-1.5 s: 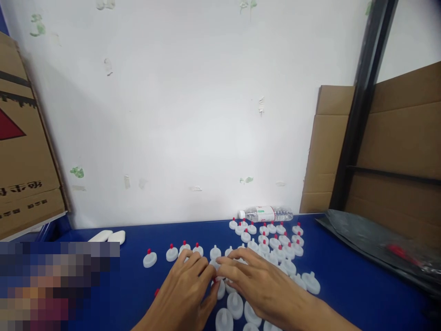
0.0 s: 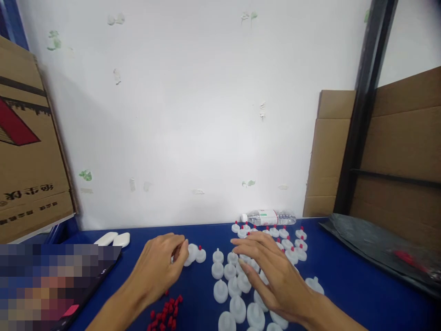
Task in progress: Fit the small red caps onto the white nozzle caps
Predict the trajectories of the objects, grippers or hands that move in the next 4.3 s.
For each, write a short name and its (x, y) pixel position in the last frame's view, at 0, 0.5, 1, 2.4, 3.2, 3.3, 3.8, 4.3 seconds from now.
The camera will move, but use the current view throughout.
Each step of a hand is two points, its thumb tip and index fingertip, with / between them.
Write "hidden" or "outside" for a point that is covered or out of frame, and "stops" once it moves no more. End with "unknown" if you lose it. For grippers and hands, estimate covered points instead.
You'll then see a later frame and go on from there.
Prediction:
white nozzle cap: (189, 256) (167, 268) stops
white nozzle cap: hidden hidden hidden (231, 268) (229, 246) (226, 246) (218, 245) (218, 245)
left hand: (186, 241)/(177, 264) (168, 245)/(159, 257) (157, 302)/(158, 294) (208, 267)/(226, 265) (195, 248)/(197, 260) (170, 263)/(172, 273) (157, 291)/(168, 294) unknown
right hand: (245, 265)/(234, 253) (236, 278)/(224, 273) (214, 266)/(207, 256) (236, 280)/(230, 261) (237, 248)/(221, 246) (235, 232)/(219, 231) (231, 250)/(214, 246) (215, 281)/(212, 263)

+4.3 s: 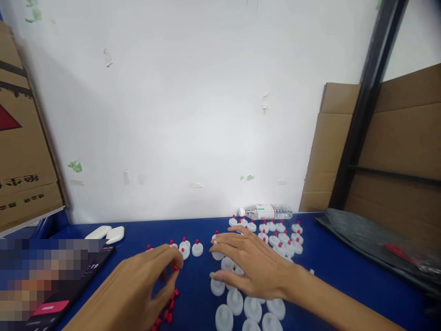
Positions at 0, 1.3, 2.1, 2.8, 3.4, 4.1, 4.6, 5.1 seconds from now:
small red cap: hidden (193, 271) (210, 258) stops
small red cap: hidden hidden hidden hidden hidden (207, 243) (213, 237) (219, 232)
right hand: (215, 276)/(211, 258) (209, 275)/(202, 287) (228, 237)/(227, 246) (223, 247)/(232, 256) (218, 256)/(214, 256) (225, 250)/(208, 249) (227, 248)/(215, 262) (223, 240)/(219, 244)

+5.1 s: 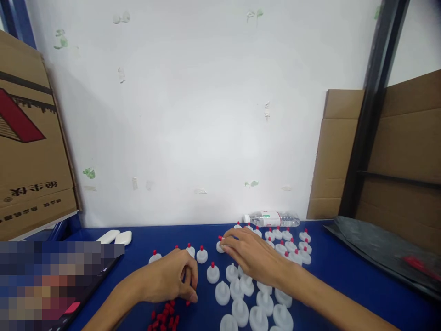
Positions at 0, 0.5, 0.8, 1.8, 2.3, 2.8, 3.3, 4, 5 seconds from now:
white nozzle cap: hidden hidden (251, 245) (233, 246) (223, 249) (221, 251) (231, 240) (241, 256) (241, 256)
small red cap: (222, 239) (225, 249) stops
small red cap: (188, 303) hidden hidden (211, 252) (212, 251) (212, 250) (224, 240) (242, 248) (242, 248)
left hand: (198, 304)/(194, 296) (195, 301)/(194, 301) (190, 295)/(192, 295) (214, 254)/(216, 249) (212, 252)/(216, 251) (214, 247)/(212, 267) (191, 277)/(186, 284) (185, 288)/(184, 290) (211, 240)/(212, 240)
right hand: (226, 247)/(222, 251) (230, 243)/(230, 250) (247, 250)/(245, 244) (235, 253)/(233, 242) (223, 260)/(220, 246) (218, 261)/(211, 247) (238, 242)/(226, 242) (241, 239)/(244, 240) (226, 251)/(220, 237)

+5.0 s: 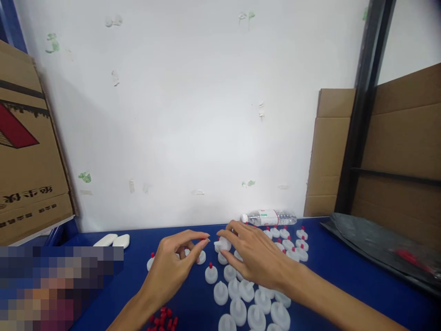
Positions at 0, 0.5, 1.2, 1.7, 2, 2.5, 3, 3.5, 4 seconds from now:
white nozzle cap: (224, 244) (220, 248) (217, 259) (242, 231) (246, 238) (251, 242) (250, 254) stops
white nozzle cap: hidden hidden hidden hidden hidden hidden hidden (264, 253) (246, 238)
small red cap: (207, 239) (210, 249) (211, 263) (241, 232) (238, 239) (248, 234) (249, 241) (251, 247) (251, 247)
left hand: (208, 241)/(209, 240) (214, 249)/(214, 250) (219, 261)/(208, 281) (173, 310)/(177, 307) (179, 329)/(179, 317) (186, 298)/(187, 297) (200, 263)/(194, 270) (206, 256)/(206, 265) (211, 259)/(215, 260)
right hand: (223, 251)/(218, 238) (221, 257)/(215, 239) (218, 267)/(207, 252) (234, 231)/(232, 230) (238, 235)/(244, 239) (239, 244)/(249, 237) (241, 250)/(249, 242) (271, 271)/(262, 257) (248, 243)/(243, 233)

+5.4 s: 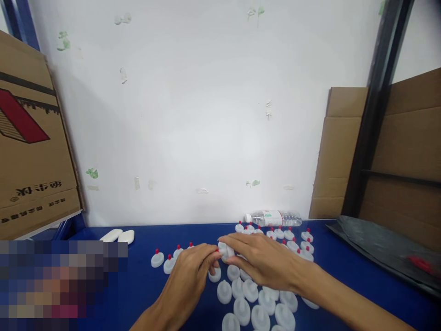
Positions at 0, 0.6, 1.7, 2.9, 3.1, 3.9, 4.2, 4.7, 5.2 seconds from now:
white nozzle cap: (226, 250) (246, 235) (266, 261) stops
white nozzle cap: hidden hidden hidden (274, 241) (257, 244) (238, 271) (238, 274) (238, 279) (264, 242)
small red cap: (217, 250) (236, 239) (266, 253) stops
small red cap: hidden hidden hidden hidden (214, 262) (229, 268) (228, 273) (243, 253) (255, 236)
left hand: (218, 251)/(219, 271) (197, 288)/(197, 290) (194, 315)/(191, 309) (204, 282)/(203, 286) (215, 265)/(221, 265) (227, 272)/(234, 265) (225, 274)/(230, 281) (224, 274)/(223, 298) (211, 295)/(211, 296)
right hand: (229, 261)/(218, 246) (245, 241)/(239, 237) (282, 240)/(279, 243) (276, 246)/(272, 239) (261, 254)/(253, 241) (245, 286)/(235, 259) (244, 291)/(233, 261) (243, 291)/(233, 271) (263, 246)/(255, 244)

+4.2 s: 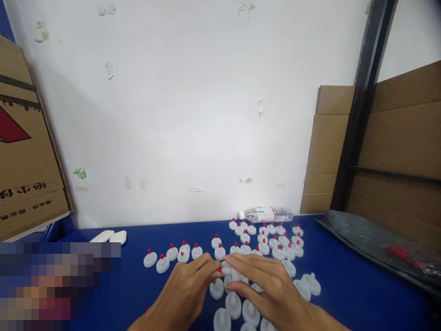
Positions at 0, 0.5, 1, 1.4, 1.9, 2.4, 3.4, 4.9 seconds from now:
white nozzle cap: (228, 269) (228, 274) (255, 238) (273, 236) (270, 255) (269, 260) stops
small red cap: (220, 268) (235, 249) (247, 232) (266, 234) (268, 243) (270, 252) (270, 252) hidden
left hand: (216, 270)/(221, 276) (215, 270)/(214, 294) (203, 291)/(204, 292) outside/(186, 324) outside/(185, 321) outside/(179, 322) outside/(197, 324) (201, 250)/(203, 254)
right hand: (234, 285)/(224, 257) (233, 286)/(223, 267) (254, 241)/(247, 240) (267, 237)/(268, 236) (269, 252)/(269, 253) (280, 248)/(283, 251) (282, 252)/(282, 248) (257, 238)/(251, 240)

